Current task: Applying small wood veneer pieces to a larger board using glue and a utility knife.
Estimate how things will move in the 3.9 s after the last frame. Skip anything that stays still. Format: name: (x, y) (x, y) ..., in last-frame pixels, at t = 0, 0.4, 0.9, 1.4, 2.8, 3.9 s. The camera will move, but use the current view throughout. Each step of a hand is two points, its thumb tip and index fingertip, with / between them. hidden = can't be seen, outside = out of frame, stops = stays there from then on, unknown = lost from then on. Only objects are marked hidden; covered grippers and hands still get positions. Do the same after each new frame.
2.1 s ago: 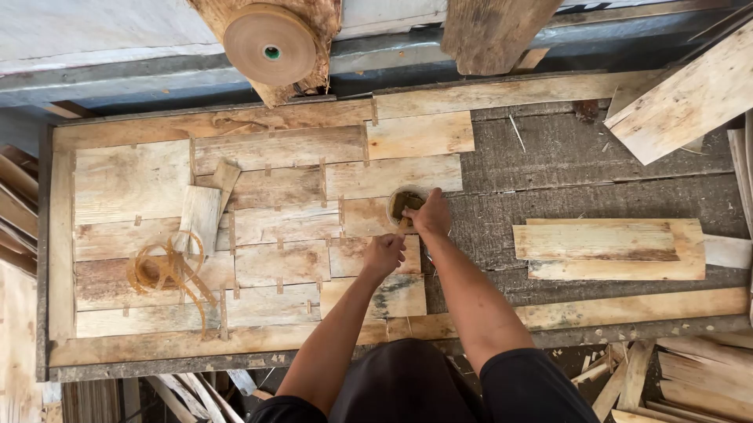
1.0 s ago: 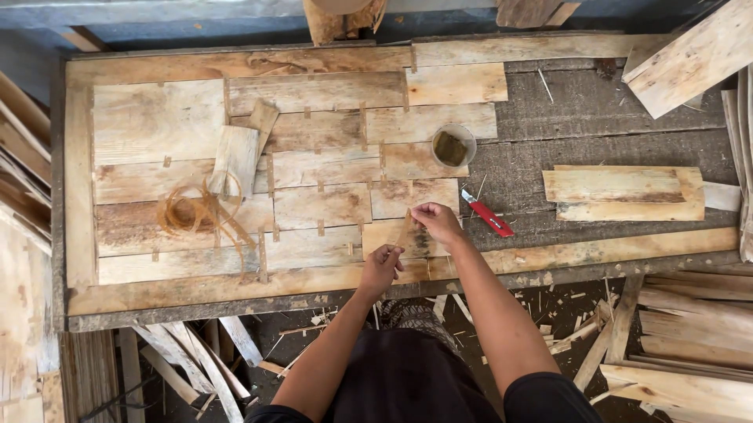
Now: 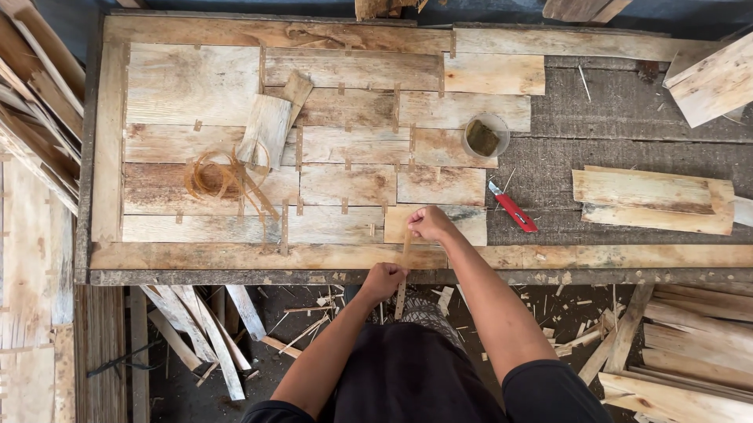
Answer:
short strip of brown paper tape: (405, 258) (392, 262) (387, 265) stops
left hand: (406, 273)/(406, 275) (397, 279)/(386, 284) (379, 264)/(378, 238) stops
right hand: (409, 226)/(410, 225) (390, 235)/(391, 234) (392, 236)/(393, 235) (389, 237)/(391, 235) (387, 236)/(390, 234) (387, 240)/(400, 231)

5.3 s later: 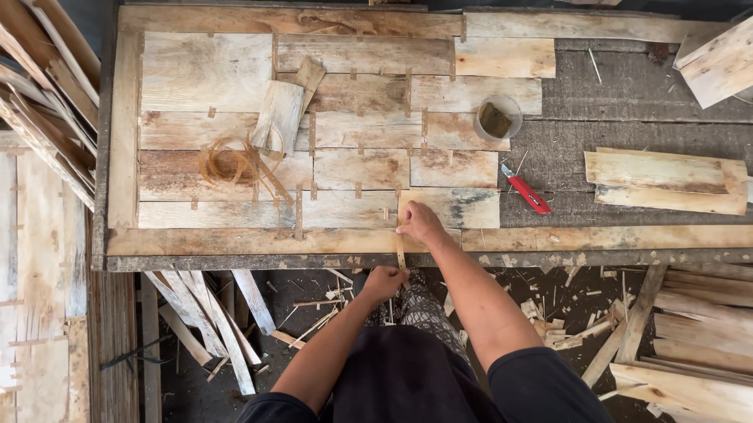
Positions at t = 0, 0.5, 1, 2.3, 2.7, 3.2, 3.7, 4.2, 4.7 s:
short strip of brown paper tape: (400, 254) (409, 260) (394, 282) (373, 199) (372, 200) (373, 203) (374, 203) (375, 203) (404, 197)
left hand: (408, 273)/(402, 281) (418, 272)/(413, 279) (398, 261)/(388, 271) (377, 217)/(374, 223) (377, 218)/(373, 224) (378, 222)/(374, 226) (379, 224)/(376, 227) (380, 227)/(378, 228) (404, 216)/(400, 218)

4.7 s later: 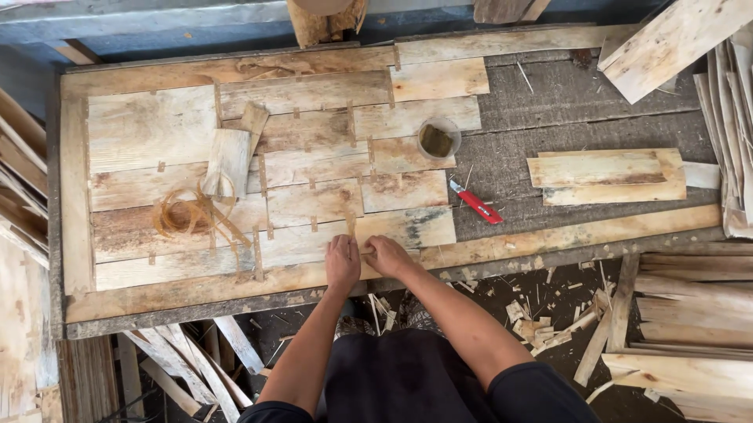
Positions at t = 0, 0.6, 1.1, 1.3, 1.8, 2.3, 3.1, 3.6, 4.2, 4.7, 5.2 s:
clear plastic cup with sponge: (439, 139) (439, 139) (439, 139) (439, 139) (472, 163) stops
red utility knife: (476, 203) (476, 203) (476, 203) (476, 203) (476, 203) (476, 203) (476, 203) (476, 203) (460, 200) (486, 141) (474, 95)
short strip of brown paper tape: (351, 223) (427, 194) (436, 167) (438, 160) (463, 172) (462, 170) (463, 187) (406, 173) (415, 167) (418, 178) (421, 189)
left hand: (353, 242)/(350, 244) (439, 202)/(436, 207) (444, 180)/(443, 186) (445, 175)/(445, 182) (469, 175)/(463, 182) (471, 174)/(465, 186) (466, 187)/(463, 194) (425, 172)/(425, 177) (430, 174)/(422, 176) (429, 146)/(420, 138) (432, 120)/(423, 103)
right hand: (364, 258)/(369, 247) (447, 190)/(445, 190) (463, 147)/(466, 149) (457, 154)/(463, 150) (490, 167)/(493, 167) (466, 168)/(494, 153) (480, 153)/(495, 159) (496, 158)/(498, 164) (470, 206)/(468, 191) (486, 136)/(487, 127) (476, 93)/(478, 86)

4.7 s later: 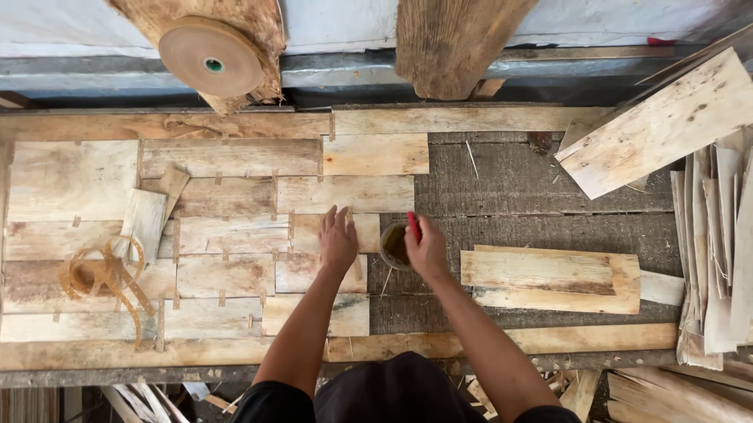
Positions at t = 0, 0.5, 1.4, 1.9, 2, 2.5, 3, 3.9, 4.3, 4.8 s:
red utility knife: (414, 226) (420, 163) (410, 140) (409, 145) (408, 144) (421, 151) (412, 160) (361, 182) stops
left hand: (350, 223)/(344, 210) (361, 190)/(355, 168) (343, 172)/(354, 157) (356, 168)/(358, 136) (355, 167)/(363, 136) (354, 169)/(370, 141) stops
right hand: (406, 227)/(411, 215) (415, 164)/(420, 156) (406, 139)/(407, 123) (407, 142)/(411, 124) (404, 140)/(408, 120) (414, 146)/(413, 140) (412, 151)/(412, 156) (359, 176)/(361, 178) stops

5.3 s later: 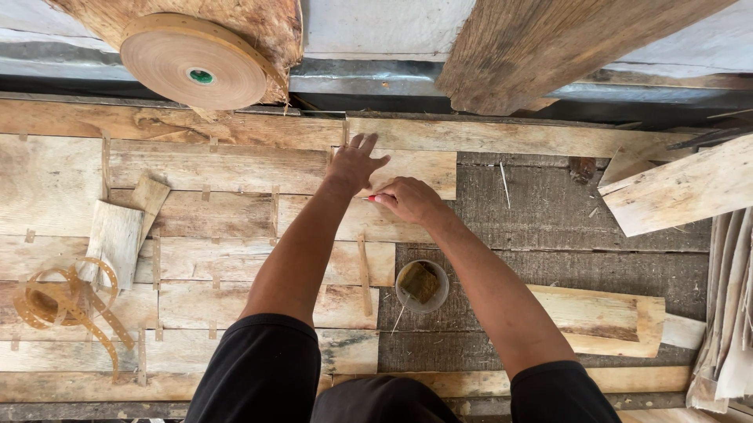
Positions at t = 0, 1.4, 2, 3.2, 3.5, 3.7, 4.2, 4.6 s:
red utility knife: (373, 199) (376, 196) (383, 196) (390, 197) (393, 197) (394, 198) (400, 200) (404, 201)
right hand: (376, 200)/(376, 200) (379, 198)/(385, 201) (385, 199)/(390, 202) (393, 200)/(400, 202) (396, 200)/(405, 205) (397, 200)/(406, 203) (403, 201)/(411, 204) (407, 201)/(416, 208)

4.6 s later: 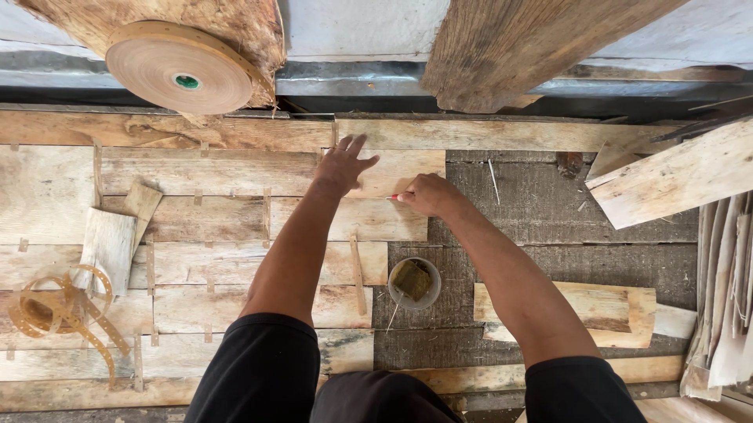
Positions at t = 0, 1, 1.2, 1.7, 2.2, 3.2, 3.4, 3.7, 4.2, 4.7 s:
red utility knife: (395, 197) (407, 197) (413, 197) (418, 197) (423, 197) (433, 197) (435, 197) (435, 197) (461, 196) (389, 199)
right hand: (398, 198)/(408, 205) (410, 199)/(421, 205) (415, 200)/(427, 205) (422, 200)/(433, 206) (428, 199)/(433, 200) (438, 199)/(447, 204) (438, 199)/(448, 205) (439, 198)/(448, 203) (464, 197)/(473, 206) (393, 198)/(392, 201)

